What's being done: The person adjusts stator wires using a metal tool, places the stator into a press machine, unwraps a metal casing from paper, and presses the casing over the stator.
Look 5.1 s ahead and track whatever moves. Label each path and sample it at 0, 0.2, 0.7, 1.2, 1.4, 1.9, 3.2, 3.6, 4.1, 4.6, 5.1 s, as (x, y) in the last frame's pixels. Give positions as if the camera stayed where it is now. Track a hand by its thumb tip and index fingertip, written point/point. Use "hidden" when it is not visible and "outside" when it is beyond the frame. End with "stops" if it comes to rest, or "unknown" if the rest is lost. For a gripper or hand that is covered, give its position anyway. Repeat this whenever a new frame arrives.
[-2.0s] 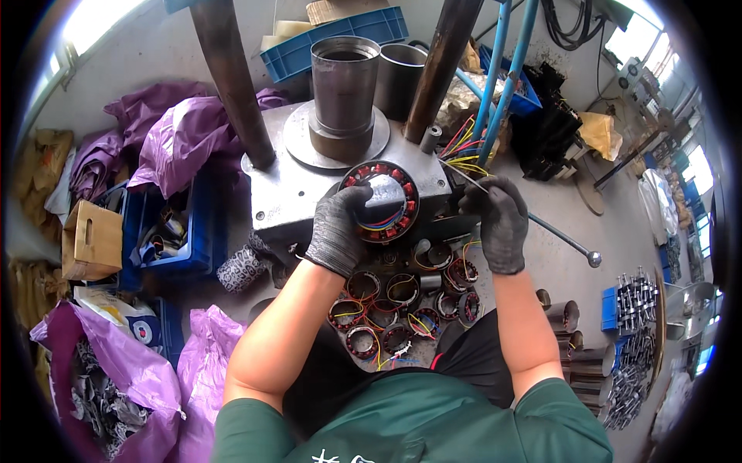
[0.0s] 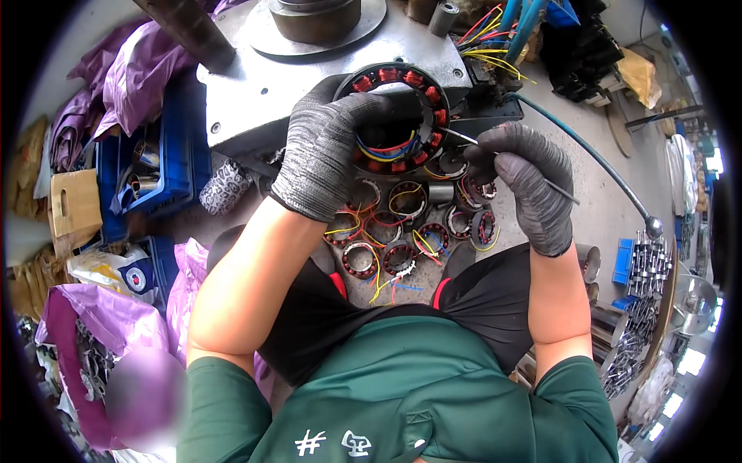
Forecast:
stator ring with red copper coils and colored wires: (392, 118) (393, 120) (392, 119) (398, 125) (403, 125) (427, 122) (418, 93) (407, 84) (421, 93) (406, 81) (408, 82)
thin metal rod tool: (510, 166) (503, 170) (519, 159) (510, 101) (502, 151) (500, 148) (552, 113) (509, 170) (500, 176) (559, 165) (553, 146)
left hand: (377, 104)/(382, 88) (381, 104)/(385, 91) (393, 102)/(383, 84) (385, 110)/(396, 93) (391, 110)/(405, 87) (424, 108)/(426, 82) (422, 161)/(404, 109) (419, 152)/(396, 102) (426, 165)/(410, 115) (418, 146)/(401, 107) (420, 154)/(406, 107)
right hand: (502, 160)/(484, 142) (490, 166)/(475, 149) (531, 168)/(506, 146) (520, 133)/(504, 100) (470, 141)/(466, 113) (462, 143)/(460, 113) (567, 126)/(537, 92) (511, 172)/(487, 154) (501, 180)/(473, 170) (566, 170)/(547, 146) (552, 142)/(533, 122)

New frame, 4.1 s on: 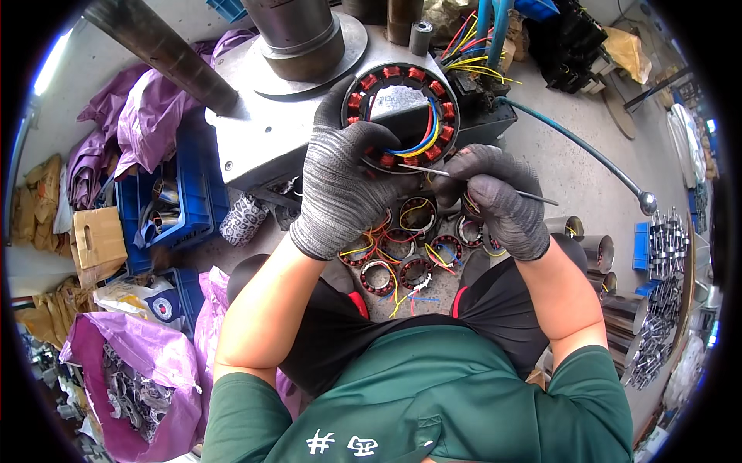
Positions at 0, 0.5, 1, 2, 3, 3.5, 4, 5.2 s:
stator ring with red copper coils and colored wires: (400, 117) (385, 108) (388, 108) (411, 130) (442, 130) (415, 114) (348, 91) (271, 5)
thin metal rod tool: (478, 181) (537, 160) (531, 143) (507, 150) (518, 143) hidden hidden (417, 7)
left hand: (415, 181)/(392, 138) (404, 165)/(381, 134) (407, 172)/(384, 133) (331, 119)/(421, 131) (412, 161)/(395, 104) (417, 154)/(400, 106) (330, 102)/(350, 99) (292, 55)/(257, 40)
right hand: (478, 185)/(453, 180) (540, 164)/(519, 145) (524, 140)/(504, 125) (481, 148)/(465, 114) (477, 132)/(481, 113) (488, 99)/(472, 83) (426, 12)/(418, 23) (424, 201)/(419, 188)

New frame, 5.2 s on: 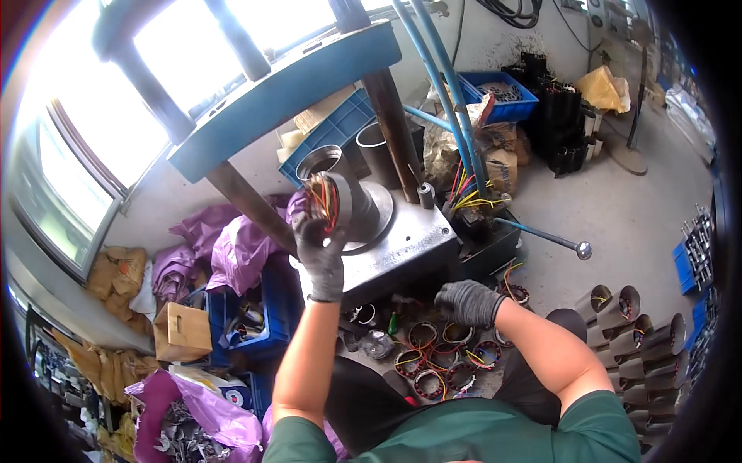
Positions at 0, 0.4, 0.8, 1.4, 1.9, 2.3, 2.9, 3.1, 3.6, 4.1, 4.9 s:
stator ring with red copper coils and colored wires: (327, 203) (311, 144) (305, 152) (314, 152) stops
long purple woven sack: (325, 435) (325, 435) (325, 435) (325, 435) (325, 435) (325, 435) (325, 435) (325, 435) (325, 435) (325, 435) outside
left hand: (343, 229)/(322, 220) (317, 153)/(304, 151) (321, 166)/(308, 163) (322, 172)/(308, 163) (320, 171)/(310, 163) (320, 174)/(308, 165) (447, 325)/(439, 305) (458, 333)/(448, 321) (458, 315)/(451, 302) (316, 293)/(322, 282) (323, 407)/(314, 404)
right hand: (444, 312)/(440, 303) (439, 319)/(435, 307) (434, 326)/(429, 313) (433, 333)/(428, 321) (435, 336)/(430, 323) (438, 331)/(436, 320) (452, 282)/(428, 273) (457, 291)/(429, 286) (467, 312)/(456, 296) (588, 238)/(583, 222) (554, 225)/(551, 215)

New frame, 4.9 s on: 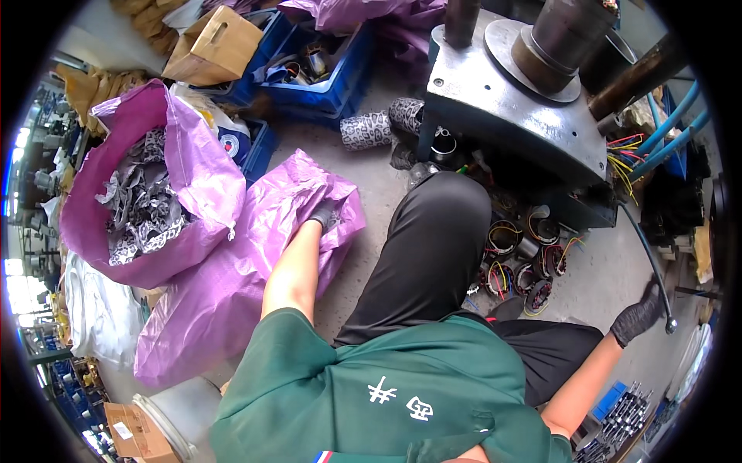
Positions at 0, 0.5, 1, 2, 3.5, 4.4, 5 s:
shiny cylindrical metal casing: hidden hidden (379, 180) (552, 219) (560, 227) (550, 244) (569, 233)
leopard-print wrapping paper: hidden (343, 220) (381, 179) (559, 225) (562, 224) (545, 233) (567, 225)
long purple woven sack: (243, 272) (260, 257) (350, 222) stops
left hand: (333, 207)/(325, 197) (343, 211)/(338, 215) (377, 167)/(371, 164) (539, 182)/(547, 194) (525, 192)/(526, 180) (531, 185)/(527, 190) (567, 193)/(580, 211)
right hand: (657, 286)/(659, 276) (577, 294)/(580, 277) (586, 270)/(592, 247) (569, 235)/(577, 229) (612, 247)/(595, 236) (584, 243)/(576, 237) (595, 245)/(584, 221)

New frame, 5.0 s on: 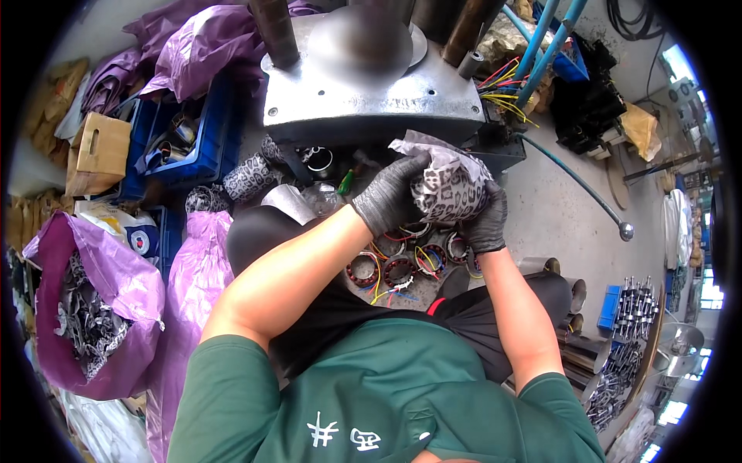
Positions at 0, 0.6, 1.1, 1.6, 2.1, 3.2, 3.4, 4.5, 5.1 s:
shiny cylindrical metal casing: (450, 188) (437, 189) (432, 210) (440, 192) (426, 223) (407, 213) (401, 211) stops
leopard-print wrapping paper: (446, 179) (438, 176) (432, 201) (441, 190) (422, 212) (460, 206) (465, 204) (481, 201) (485, 209)
shiny cylindrical metal casing: hidden hidden hidden hidden hidden hidden hidden (293, 251) (238, 206)
leopard-print wrapping paper: hidden hidden hidden hidden hidden hidden hidden (293, 251) (238, 206)
left hand: (425, 152)/(452, 161) (422, 155)/(418, 149) (406, 141)/(398, 129) (413, 161)/(425, 168) (416, 154)/(413, 153) (460, 172)/(455, 155) (475, 173)/(462, 153) (280, 241)/(276, 238) (236, 227)/(219, 210)
right hand: (489, 182)/(467, 165) (480, 179)/(461, 169) (466, 181)/(456, 182) (484, 177)/(472, 174) (435, 209)/(442, 203) (465, 176)/(437, 165) (479, 174)/(460, 158) (504, 189)/(486, 166) (517, 198)/(486, 159)

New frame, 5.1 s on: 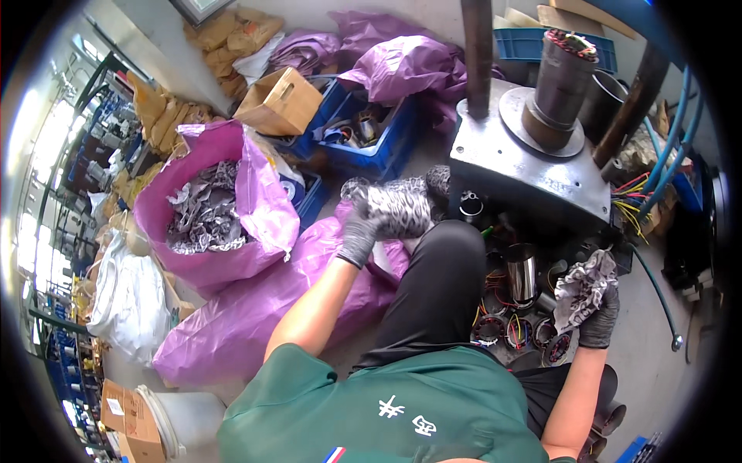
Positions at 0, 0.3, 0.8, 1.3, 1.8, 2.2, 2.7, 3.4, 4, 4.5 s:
leopard-print wrapping paper: (583, 289) (583, 295) (563, 306) (574, 313) (597, 312) (593, 306) (538, 333) (565, 294) (446, 195) (212, 228)
shiny cylindrical metal casing: (397, 207) (508, 143) (545, 267) (558, 280) (575, 275) (578, 276) (536, 321) (530, 329) (522, 339) (522, 339)
leopard-print wrapping paper: (397, 207) (506, 142) (544, 266) (561, 278) (579, 281) (577, 274) (535, 317) (558, 286) (446, 190) (212, 228)
left hand: (388, 222)/(380, 202) (496, 192)/(494, 154) (542, 254)/(545, 237) (545, 311)/(551, 293) (548, 289)/(553, 275) (545, 230)/(538, 225) (554, 255)/(546, 247) (570, 268)/(576, 273) (429, 162)/(449, 160) (202, 223)/(188, 212)
right hand: (609, 286)/(597, 250) (605, 289)/(602, 244) (584, 287)/(570, 273) (598, 283)/(590, 276) (614, 295)/(604, 282) (606, 291)/(600, 280) (548, 313)/(553, 302) (574, 286)/(582, 271) (608, 250)/(600, 235) (589, 260)/(584, 251)

